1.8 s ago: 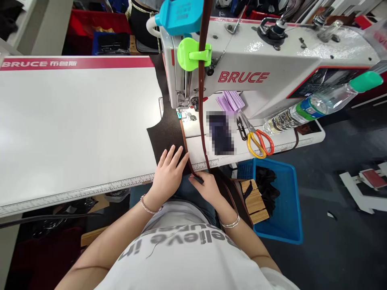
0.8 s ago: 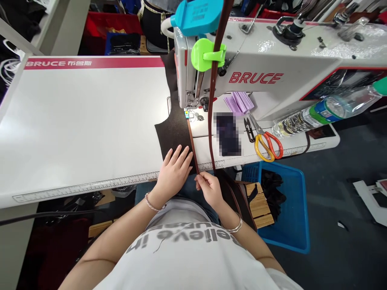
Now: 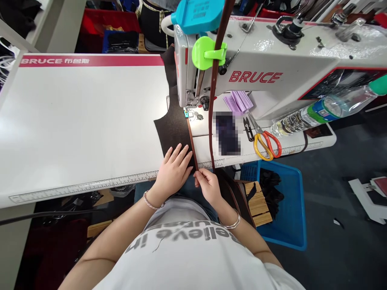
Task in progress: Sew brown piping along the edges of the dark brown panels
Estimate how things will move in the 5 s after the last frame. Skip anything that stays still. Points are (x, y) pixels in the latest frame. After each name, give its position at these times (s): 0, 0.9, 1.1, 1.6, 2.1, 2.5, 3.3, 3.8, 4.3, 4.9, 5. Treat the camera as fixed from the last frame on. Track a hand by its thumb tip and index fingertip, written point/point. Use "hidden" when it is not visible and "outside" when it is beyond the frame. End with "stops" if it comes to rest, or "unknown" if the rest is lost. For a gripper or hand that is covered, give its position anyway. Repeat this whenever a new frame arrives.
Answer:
dark brown panel: (174, 130) (174, 127) (173, 127) (174, 125) (173, 124) (174, 123) (174, 119) (174, 117) (174, 115) (173, 113) (173, 111)
left hand: (191, 167)/(193, 153) (183, 162)/(191, 153) (184, 162)/(191, 152) (183, 162)/(191, 153) (188, 165)/(193, 155) (187, 165)/(192, 155) (188, 166)/(194, 156) (186, 165)/(194, 158) stops

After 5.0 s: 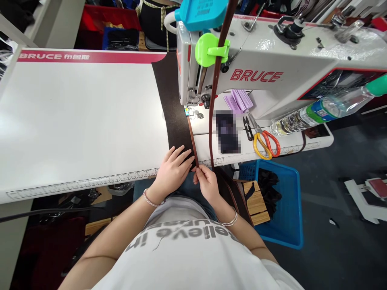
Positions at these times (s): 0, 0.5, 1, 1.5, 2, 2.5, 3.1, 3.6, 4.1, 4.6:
dark brown panel: (174, 109) (172, 107) (172, 104) (172, 101) (171, 98) (170, 92) (171, 87) (170, 84) (170, 81) (169, 81)
brown piping strip: (195, 155) (196, 156) (196, 156) (195, 156) (195, 156) (195, 156) (195, 157) (195, 156) (196, 157) (192, 137)
left hand: (187, 165)/(195, 158) (185, 165)/(194, 159) (186, 163)/(192, 157) (184, 163)/(192, 156) (180, 163)/(191, 153) (188, 159)/(189, 143) (188, 147)/(187, 131) (185, 135)/(185, 120) (183, 130)/(183, 115) (184, 128)/(186, 127)
right hand: (197, 167)/(192, 173) (197, 167)/(192, 173) (197, 167)/(192, 172) (197, 168)/(192, 173) (196, 168)/(191, 173) (196, 168)/(191, 173) (197, 169)/(192, 173) (197, 168)/(192, 173) (198, 170)/(196, 176) (187, 159)/(185, 147)

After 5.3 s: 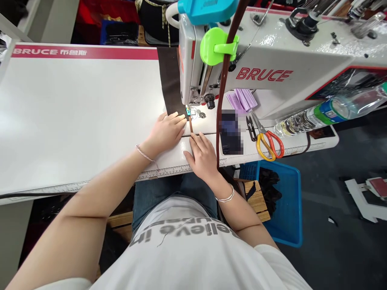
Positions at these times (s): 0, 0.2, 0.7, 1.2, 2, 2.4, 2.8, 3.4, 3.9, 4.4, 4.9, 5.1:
dark brown panel: (171, 78) (171, 79) (171, 77) (170, 76) (169, 76) (169, 75) (169, 75) (167, 76) (157, 82) (151, 88) (145, 92) (139, 98)
brown piping strip: (192, 130) (192, 131) (192, 130) (192, 130) (191, 130) (191, 130) (191, 130) (190, 132) (192, 135) (191, 136) (186, 140) (183, 151)
left hand: (184, 128)/(188, 124) (184, 127)/(187, 123) (183, 124)/(187, 118) (182, 124)/(187, 115) (183, 124)/(187, 114) (183, 124)/(187, 113) (183, 124)/(186, 113) (179, 125)/(182, 119) (168, 135)/(169, 125) (165, 145)/(165, 133) (155, 157)/(155, 145) (148, 169)/(147, 156)
right hand: (184, 151)/(187, 138) (185, 151)/(187, 138) (185, 151)/(187, 137) (185, 151)/(188, 137) (185, 151)/(187, 137) (185, 151)/(186, 137) (185, 151)/(187, 137) (186, 151)/(186, 140) (191, 153)/(187, 146) (192, 151)/(187, 147) (192, 155)/(189, 149) (192, 160)/(189, 153)

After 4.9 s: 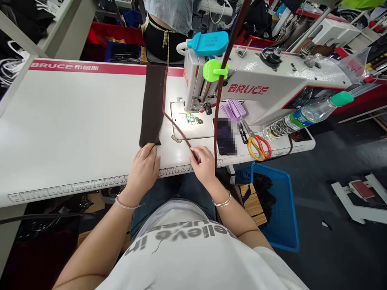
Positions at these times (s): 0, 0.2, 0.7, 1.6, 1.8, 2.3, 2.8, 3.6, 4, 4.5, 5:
dark brown panel: (154, 101) (149, 105) (155, 114) (155, 118) (155, 119) (155, 119) (155, 120) (156, 123) (151, 132) (152, 133) (151, 137)
brown piping strip: (187, 142) (185, 151) (176, 166) (177, 161) (177, 161) (177, 162) (179, 169) (175, 171) (166, 187) (171, 191) (171, 199)
left hand: (160, 157)/(159, 147) (153, 167)/(152, 157) (168, 193)/(171, 187) (172, 190)/(174, 197) (172, 189)/(174, 197) (172, 191)/(174, 198) (171, 195)/(173, 203) (170, 199)/(175, 203) (166, 198)/(167, 204) (166, 191)/(161, 201) (161, 197)/(151, 207)
right hand: (193, 155)/(190, 150) (192, 159)/(190, 153) (182, 164)/(180, 157) (179, 168)/(178, 167) (179, 167)/(179, 170) (179, 167)/(180, 172) (183, 173)/(182, 178) (170, 180)/(175, 187) (162, 206)/(170, 207) (167, 210)/(171, 209) (168, 219)/(174, 218)

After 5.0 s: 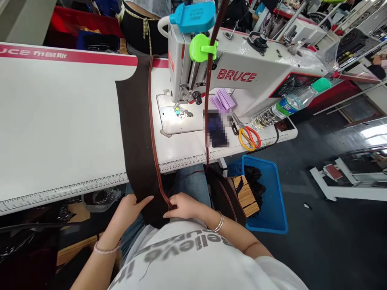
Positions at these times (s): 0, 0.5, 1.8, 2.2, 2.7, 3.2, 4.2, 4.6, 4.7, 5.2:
dark brown panel: (137, 133) (119, 153) (118, 139) (116, 139) (117, 157) (118, 158) (119, 161) (120, 160) (120, 159) (121, 152)
brown piping strip: (164, 197) (146, 224) (156, 210) (152, 211) (153, 212) (153, 209) (153, 210) (155, 214) (155, 214) (157, 221)
left hand: (153, 197)/(143, 208) (123, 237)/(123, 244) (155, 218)/(152, 221) (155, 217)/(157, 215) (154, 215)/(154, 217) (155, 210)/(155, 214) (154, 211)/(155, 215) (155, 213)/(154, 216) (155, 214)/(154, 217) (157, 222)/(157, 226)
right hand: (163, 219)/(169, 217) (152, 233)/(156, 227) (159, 212)/(162, 219) (155, 218)/(159, 219) (158, 212)/(159, 220) (160, 211)/(160, 213) (160, 210)/(160, 216) (168, 201)/(171, 204) (170, 199)/(175, 202) (180, 193)/(183, 192)

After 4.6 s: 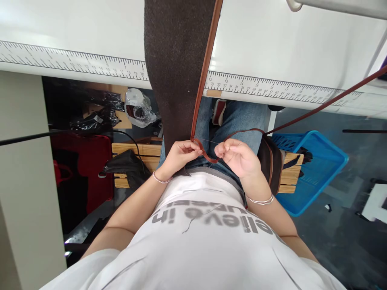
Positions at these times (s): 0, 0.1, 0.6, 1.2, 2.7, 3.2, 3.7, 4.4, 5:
dark brown panel: (177, 50) (178, 48) (180, 36) (183, 7) outside outside hidden hidden hidden
brown piping strip: (203, 153) (204, 154) (202, 160) (189, 158) (224, 118) (226, 114) (232, 107) (228, 97) (227, 100)
black thread snips: outside outside outside outside outside outside (250, 147) (215, 141) (216, 141)
left hand: (204, 152)/(200, 155) (205, 153)/(200, 155) (202, 162)/(201, 165) (182, 162)/(180, 169) (205, 143)/(214, 151) (200, 134)/(205, 141) (204, 131)/(208, 140) (205, 134)/(212, 142) (210, 139)/(216, 147)
right hand: (227, 147)/(227, 151) (233, 144)/(235, 151) (275, 144)/(268, 144) (202, 143)/(200, 147) outside outside (276, 151)/(245, 155) (222, 138)/(210, 149) (221, 137)/(210, 147)

